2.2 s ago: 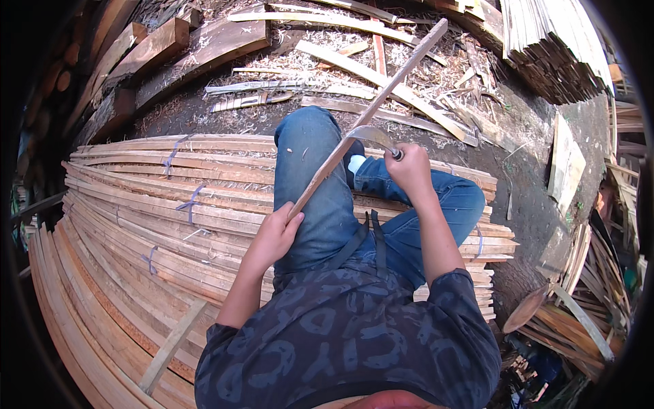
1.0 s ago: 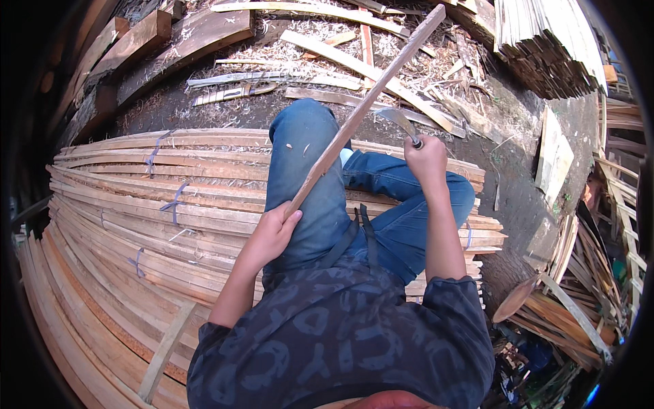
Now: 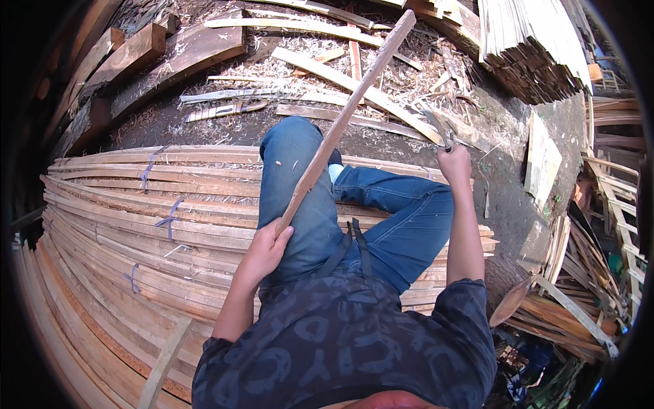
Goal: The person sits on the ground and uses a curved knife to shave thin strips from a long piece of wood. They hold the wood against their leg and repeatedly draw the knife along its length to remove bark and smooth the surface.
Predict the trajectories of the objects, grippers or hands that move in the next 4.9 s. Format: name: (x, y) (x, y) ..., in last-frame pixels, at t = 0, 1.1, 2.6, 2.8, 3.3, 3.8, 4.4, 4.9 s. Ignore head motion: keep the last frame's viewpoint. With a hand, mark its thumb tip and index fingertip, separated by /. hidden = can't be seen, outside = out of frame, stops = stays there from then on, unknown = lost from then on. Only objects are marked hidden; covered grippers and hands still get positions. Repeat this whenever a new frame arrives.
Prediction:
long carved wooden stick: (326, 148) (336, 147) (336, 158) (335, 158) (335, 160) (339, 160) (330, 153) (316, 146)
curved knife: (441, 127) (374, 102) (391, 122) (392, 118) (404, 96) (417, 99) (498, 96) (396, 146)
left hand: (290, 229)/(288, 232) (294, 230)/(289, 233) (300, 229)/(285, 230) (301, 228)/(287, 229) (307, 223)/(291, 227) (305, 222)/(288, 224) (298, 222)/(282, 224) (292, 221)/(277, 228)
right hand: (441, 147)/(445, 153) (399, 111)/(406, 112) (413, 138)/(421, 135) (415, 132)/(422, 129) (421, 111)/(428, 110) (422, 119)/(431, 120) (490, 122)/(494, 128) (389, 173)/(393, 177)

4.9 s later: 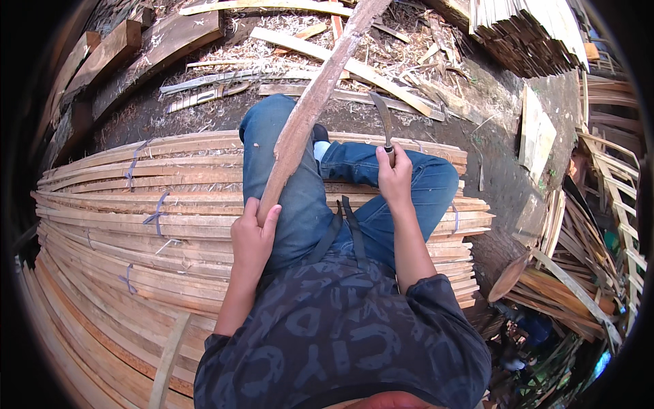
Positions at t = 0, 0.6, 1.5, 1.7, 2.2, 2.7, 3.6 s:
long carved wooden stick: (299, 124) (309, 141) (317, 141) (312, 142) (310, 139) (306, 144) (304, 144)
curved knife: (386, 121) (368, 99) (409, 71) (407, 70) (408, 63) (404, 76) (459, 61)
right hand: (379, 149)/(384, 154) (387, 115)/(401, 115) (422, 92)/(436, 97) (419, 101)/(434, 105) (421, 91)/(437, 97) (414, 102)/(415, 116) (440, 87)/(443, 100)

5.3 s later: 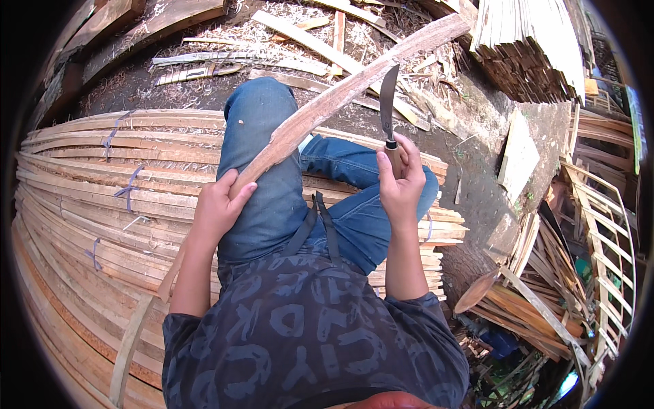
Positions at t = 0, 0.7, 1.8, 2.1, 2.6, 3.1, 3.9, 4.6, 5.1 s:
long carved wooden stick: (296, 129) (299, 133) (298, 132) (299, 131) (287, 126) (300, 131) (303, 130) (300, 131) (309, 132)
curved knife: (386, 110) (376, 104) (365, 107) (367, 101) (484, 117) (403, 86) (385, 97) (370, 103) (417, 88)
left hand: (253, 184)/(233, 189) (258, 183)/(237, 191) (264, 182)/(242, 189) (265, 182)/(242, 190) (255, 182)/(233, 189) (261, 181)/(236, 191) (264, 179)/(239, 190) (262, 178)/(237, 192) (269, 175)/(241, 190)
right hand: (381, 154)/(394, 132) (401, 136)/(396, 120) (377, 134)/(389, 134) (377, 125)/(397, 130) (482, 137)/(479, 155) (407, 106)/(424, 115) (401, 111)/(419, 118) (380, 123)/(399, 131) (423, 108)/(437, 120)

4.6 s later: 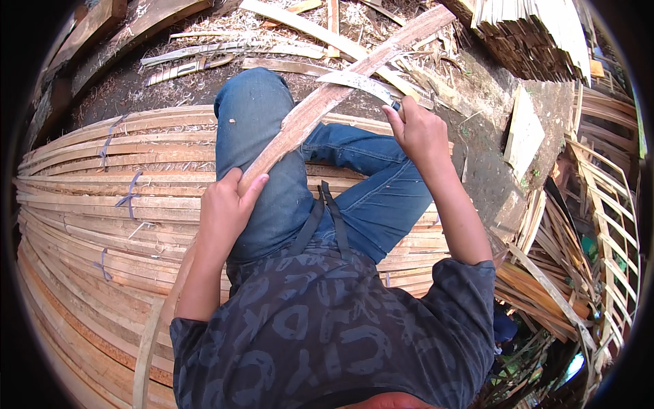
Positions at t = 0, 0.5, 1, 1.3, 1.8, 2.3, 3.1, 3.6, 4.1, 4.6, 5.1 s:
long carved wooden stick: (300, 123) (310, 123) (304, 122) (306, 122) (307, 116) (306, 115) (293, 111) (304, 107) (303, 110) (300, 108) (305, 111)
curved knife: (373, 88) (422, 70) (384, 83) (414, 70) (420, 64) (440, 52) (417, 49) (435, 41) (424, 42) (462, 23) (424, 43)
left hand: (264, 176)/(239, 192) (271, 173)/(243, 190) (267, 176)/(240, 192) (268, 174)/(241, 192) (267, 171)/(239, 190) (265, 172)/(237, 191) (259, 169)/(235, 191) (264, 171)/(239, 190) (266, 164)/(242, 191) stops
right hand: (385, 109)/(406, 116) (429, 91)/(445, 103) (409, 107)/(422, 105) (420, 96)/(434, 100) (431, 85)/(446, 91) (444, 71)/(458, 77) (425, 79)/(430, 96) (446, 65)/(462, 71) (436, 62)/(455, 68) (469, 49)/(482, 62) (438, 62)/(455, 70)

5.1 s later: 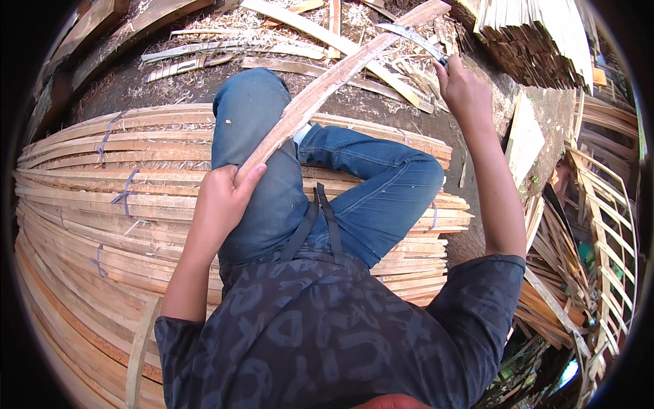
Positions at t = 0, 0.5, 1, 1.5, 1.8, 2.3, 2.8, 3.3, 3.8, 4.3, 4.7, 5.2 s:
long carved wooden stick: (299, 110) (295, 109) (289, 106) (286, 110) (290, 120) (289, 135) (288, 136) (297, 139) (290, 137) (290, 134) (291, 133) (297, 132)
curved knife: (424, 43) (474, 14) (520, 59) (366, 81) (363, 122) (366, 111) (393, 106) (446, 101) (442, 103) (401, 108) (409, 101) (420, 95)
left hand: (261, 163)/(236, 188) (256, 161)/(233, 191) (251, 166)/(227, 192) (249, 166)/(225, 189) (250, 171)/(225, 186) (244, 185)/(219, 198) (242, 182)/(216, 196) (247, 181)/(219, 195) (242, 179)/(214, 193) (240, 178)/(214, 194) (243, 176)/(218, 193) (249, 176)/(222, 193)
right hand: (438, 62)/(455, 71) (476, 32)/(493, 45) (520, 74)/(526, 88) (388, 103)/(405, 112) (361, 147)/(358, 161) (379, 140)/(389, 141) (404, 131)/(416, 135) (453, 124)/(462, 135) (437, 131)/(434, 148) (408, 135)/(422, 147) (415, 123)/(430, 131) (426, 119)/(442, 127)

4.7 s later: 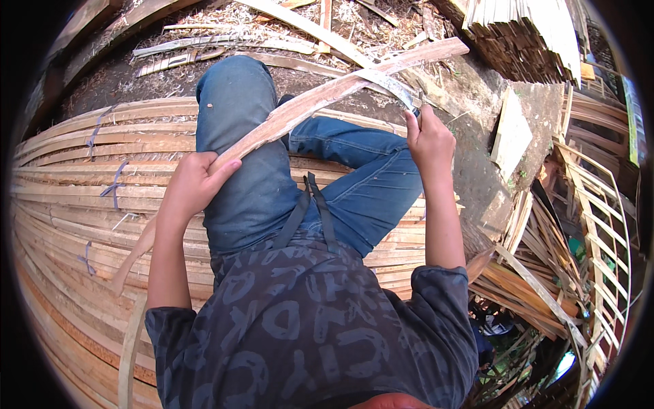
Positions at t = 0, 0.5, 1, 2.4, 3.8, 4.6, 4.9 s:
long carved wooden stick: (285, 120) (291, 119) (290, 119) (286, 111) (281, 121) (270, 120) (272, 121)
curved knife: (401, 91) (411, 86) (402, 92) (411, 88) (407, 99) (398, 103) (468, 104)
left hand: (236, 162)/(210, 180) (242, 161)/(214, 179) (245, 161)/(213, 179) (239, 159)/(211, 177) (231, 163)/(203, 176) (219, 162)/(195, 177) (220, 160)/(196, 177)
right hand: (406, 112)/(421, 121) (417, 109)/(433, 117) (409, 123)/(421, 130) (410, 117)/(420, 126) (394, 124)/(400, 145) (388, 129)/(390, 146) (433, 109)/(426, 124)

